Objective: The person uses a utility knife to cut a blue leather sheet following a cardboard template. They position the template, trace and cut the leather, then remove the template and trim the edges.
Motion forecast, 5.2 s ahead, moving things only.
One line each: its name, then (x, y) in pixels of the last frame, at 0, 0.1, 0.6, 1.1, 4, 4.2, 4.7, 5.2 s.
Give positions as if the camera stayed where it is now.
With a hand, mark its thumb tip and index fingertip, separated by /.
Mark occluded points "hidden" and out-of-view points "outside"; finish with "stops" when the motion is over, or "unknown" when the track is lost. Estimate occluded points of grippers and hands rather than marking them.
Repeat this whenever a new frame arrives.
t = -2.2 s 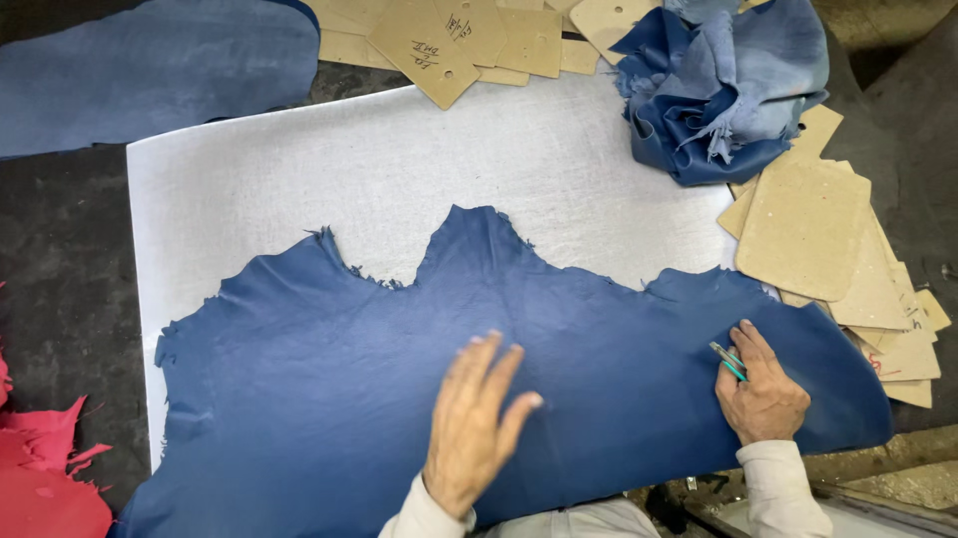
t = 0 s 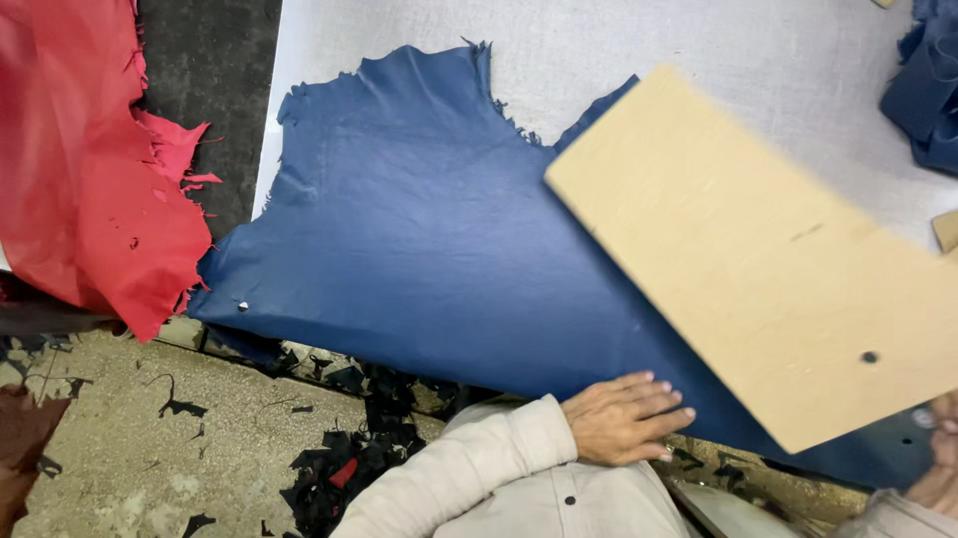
large blue leather sheet: (591, 276) (591, 276) (591, 276) (591, 276) (507, 251) (527, 246) (486, 239) (495, 251)
teal utility knife: hidden (938, 413) (782, 336) (751, 301) (948, 363) (899, 382) (797, 383) outside
wide flared cardboard template: (756, 254) (725, 326) (596, 326) (587, 316) hidden (814, 97) stops
left hand: (666, 451)/(683, 397) (610, 434)/(618, 405) (409, 333)/(392, 295) (399, 352)/(378, 317) unknown
right hand: (918, 355)/(930, 376) (896, 368)/(907, 389) (746, 336)/(754, 339) (721, 311)/(742, 291) (886, 341)/(903, 355) (845, 345)/(851, 357) (783, 391)/(783, 374) outside

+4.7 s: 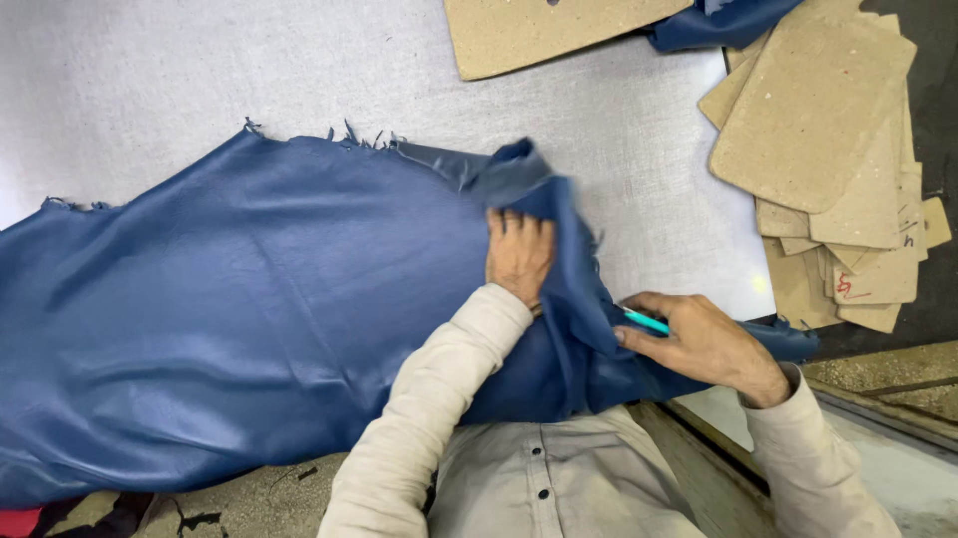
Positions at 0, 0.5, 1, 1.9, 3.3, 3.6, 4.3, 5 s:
large blue leather sheet: (299, 306) (312, 317) (299, 317) (284, 308) (362, 262) (342, 267) (286, 287) (286, 287)
teal utility knife: (644, 320) (851, 306) (599, 238) (676, 149) hidden hidden (686, 179) (651, 229)
left hand: (562, 231)/(553, 190) (501, 273)/(464, 197) (248, 196)/(209, 161) (329, 188)/(272, 118) (400, 416)/(365, 362) outside (422, 531)/(431, 487) (432, 466)/(440, 435)
right hand: (630, 336)/(633, 312) (807, 314)/(814, 311) (608, 235)/(607, 203) (632, 174)/(665, 167) unknown

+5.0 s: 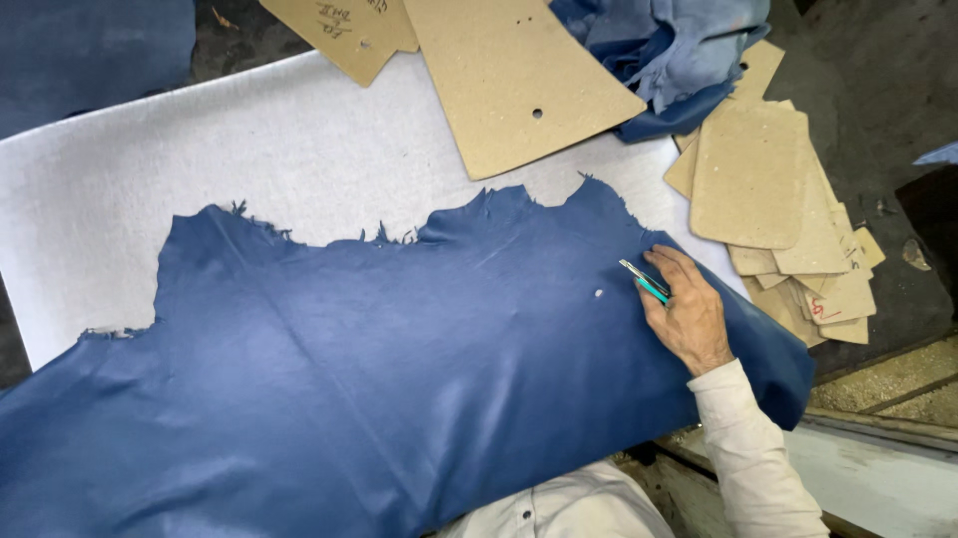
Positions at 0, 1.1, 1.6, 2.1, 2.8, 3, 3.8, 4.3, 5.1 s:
teal utility knife: (648, 284) (540, 247) (513, 22) outside (758, 203) (876, 294) (727, 355) (803, 312) (603, 337)
wide flared cardboard template: (501, 67) (404, 175) (319, 179) (320, 183) (353, 110) (373, 140) stops
tapered cardboard template with handwriting: hidden hidden hidden hidden (708, 59) (779, 131) (572, 400) (570, 301) (413, 349)
left hand: outside/(484, 518) (387, 254)/(380, 230) (343, 274)/(331, 265) (342, 273)/(333, 267) (345, 175)/(330, 173) (436, 276)/(371, 232) (438, 416)/(419, 389) (457, 430)/(430, 404) (312, 400)/(315, 373)
right hand: (641, 282)/(649, 253) (516, 261)/(519, 279) (496, 44)/(517, 4) (460, 25)/outside (771, 56)/(749, 83) (880, 231)/(855, 244) (705, 367)/(702, 362) (741, 322)/(731, 313) (602, 342)/(601, 298)

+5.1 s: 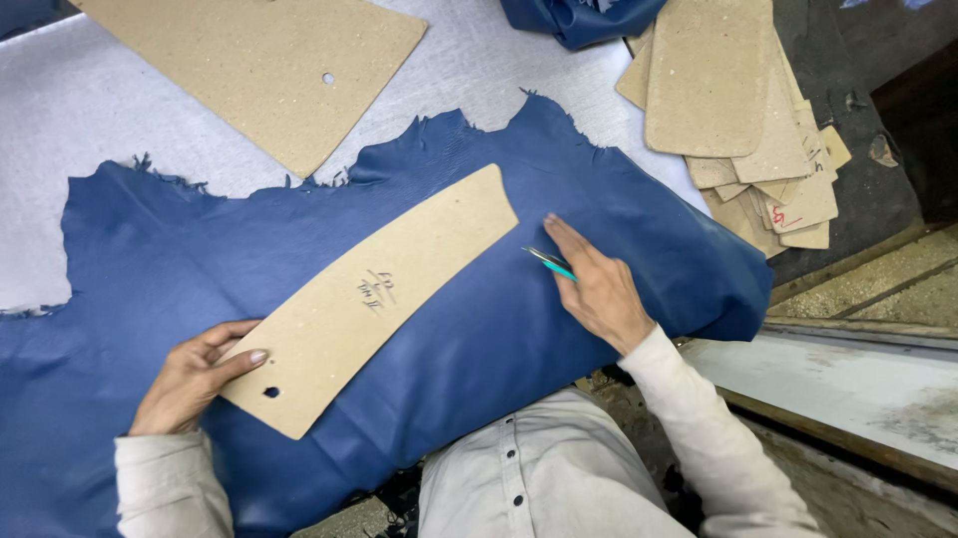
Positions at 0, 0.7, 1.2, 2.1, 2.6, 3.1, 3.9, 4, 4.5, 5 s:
large blue leather sheet: (254, 359) (254, 359) (243, 294) (225, 307) (249, 335) stops
teal utility knife: (552, 265) (527, 219) (558, 131) (565, 138) (675, 171) (434, 225) (521, 277) (561, 223) (603, 208) (600, 209)
tapered cardboard template with handwriting: (367, 296) (343, 319) (364, 282) (364, 282) (364, 282) (368, 281) (408, 236) (418, 228) (437, 220) (439, 221)
left hand: (265, 355)/(267, 329) (228, 358)/(222, 353) (338, 289)/(300, 260) (551, 260)/(530, 195) (643, 241)/(604, 145) (471, 368)/(441, 330) (301, 312)/(282, 282) (302, 299)/(276, 268) (333, 273)/(279, 237) (348, 303)/(292, 263)
right hand: (551, 269)/(547, 224) (511, 241)/(531, 172) (541, 150)/(569, 129) (552, 131)/(574, 120) (656, 147)/(668, 140) (451, 254)/(431, 179) (503, 276)/(502, 253) (547, 227)/(547, 198) (586, 199)/(586, 178) (588, 200)/(587, 181)

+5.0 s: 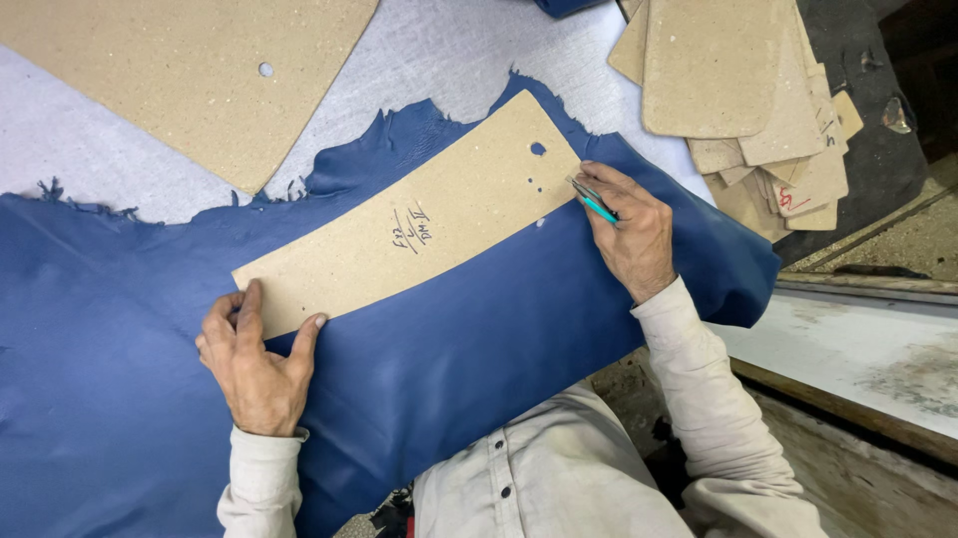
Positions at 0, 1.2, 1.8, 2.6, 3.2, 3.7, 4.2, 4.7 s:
teal utility knife: (594, 205) (637, 197) (641, 188) (645, 177) (620, 163) (620, 162) (747, 175) (727, 154)
tapered cardboard template with handwriting: (416, 224) (427, 215) (369, 313) (426, 209) (431, 205) (425, 210) (498, 131) outside
left hand: (324, 322)/(254, 286) (337, 316)/(269, 285) (318, 320)/(268, 289) (338, 311)/(270, 279) (355, 326)/(260, 311) (358, 325)/(261, 310) (393, 312)/(290, 281) (479, 204)/(393, 144)
right hand: (581, 194)/(580, 174) (577, 198)/(608, 180) (415, 503)/(410, 482) (603, 183)/(620, 164) (590, 188)/(607, 151) (581, 184)/(604, 154) (696, 163)/(705, 150) (700, 147)/(725, 113)

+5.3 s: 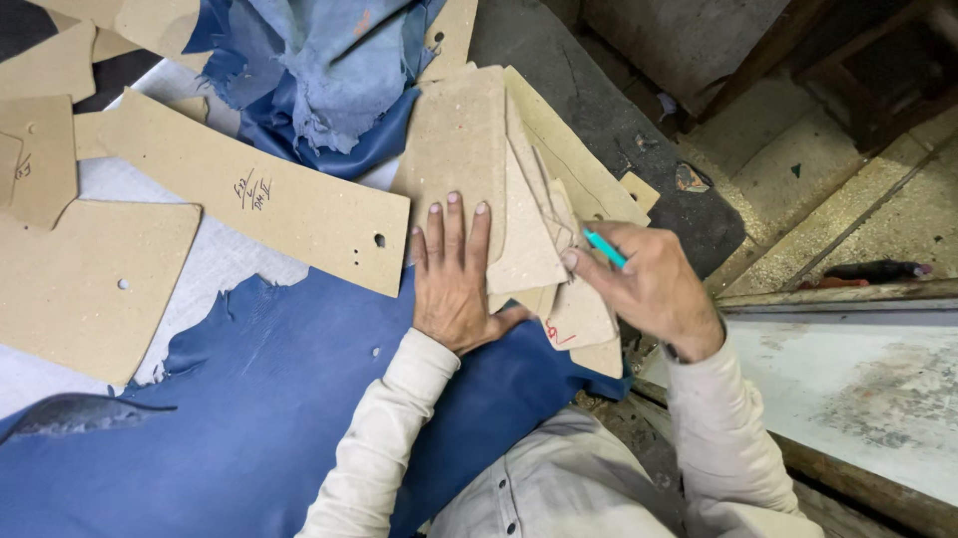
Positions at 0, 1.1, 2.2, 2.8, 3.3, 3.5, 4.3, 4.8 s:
teal utility knife: (603, 247) (599, 247) hidden (566, 337) (397, 308) (375, 304) (379, 297) (366, 293)
stack of cardboard templates: (479, 187) (430, 164) (483, 182) (403, 264) stops
narrow curved cardboard template: hidden hidden hidden (461, 412) (217, 401) (192, 410) (197, 397) (170, 404)
left hand: (520, 309)/(477, 209) (422, 252)/(399, 203) (520, 287)/(496, 213) (331, 512)/(347, 482) (66, 447)/(16, 418) (49, 459)/outside outside outside
right hand: (575, 261)/(586, 246) (584, 256)/(585, 235) (607, 208)/(616, 215) (544, 308)/(549, 310) (371, 321)/(390, 331) (349, 318)/(370, 327) (369, 311)/(363, 274) (357, 300)/(354, 265)

